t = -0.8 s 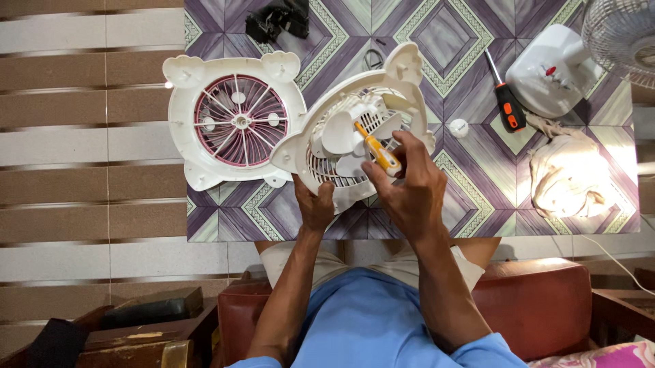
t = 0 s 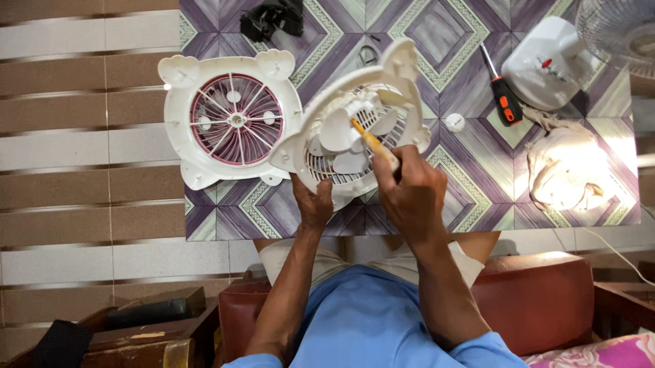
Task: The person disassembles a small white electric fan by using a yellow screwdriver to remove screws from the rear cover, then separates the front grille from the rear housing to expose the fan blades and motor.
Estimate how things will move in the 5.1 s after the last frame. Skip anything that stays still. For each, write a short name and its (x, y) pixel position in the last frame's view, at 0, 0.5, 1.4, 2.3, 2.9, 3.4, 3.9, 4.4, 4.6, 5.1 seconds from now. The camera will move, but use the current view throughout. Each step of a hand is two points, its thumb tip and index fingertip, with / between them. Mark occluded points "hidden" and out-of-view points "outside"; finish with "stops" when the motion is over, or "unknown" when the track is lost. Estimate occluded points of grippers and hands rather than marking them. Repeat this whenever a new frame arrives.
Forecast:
yellow screwdriver: (372, 143) (375, 142) (371, 138) (372, 134) (382, 134) (375, 128) (375, 132) stops
right hand: (378, 151)/(394, 164) (369, 153)/(394, 147) (368, 153)/(394, 148) (369, 146)/(391, 127) (376, 141)/(397, 126) (377, 138)/(375, 131) (366, 143)/(384, 128) (362, 152)/(386, 124) (371, 144)/(376, 133) (362, 140)/(383, 126)

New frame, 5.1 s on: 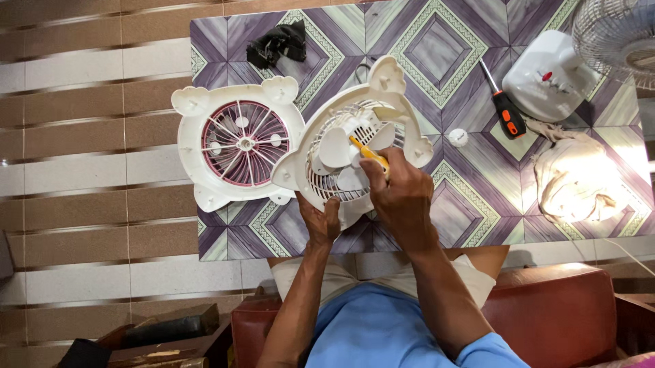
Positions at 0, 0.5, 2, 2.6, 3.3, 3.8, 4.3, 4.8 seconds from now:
white fan rear housing with blades: (353, 144) (353, 144) (351, 144) (351, 145) (348, 145) (340, 143) stops
yellow screwdriver: (368, 153) (367, 154) (366, 153) (372, 155) (401, 164) (423, 160) (429, 155) (429, 159)
left hand: (334, 200)/(308, 171) (334, 199)/(307, 172) (333, 200)/(305, 173) (333, 200)/(305, 173) (332, 200)/(305, 171) (321, 195)/(308, 164) (316, 194)/(303, 164) (316, 190)/(294, 155)
right hand: (359, 161)/(379, 147) (350, 179)/(375, 149) (361, 172)/(373, 149) (375, 174)/(378, 168) (409, 179)/(416, 179) (433, 178)/(444, 173) (437, 172)/(450, 166) (443, 168)/(449, 165)

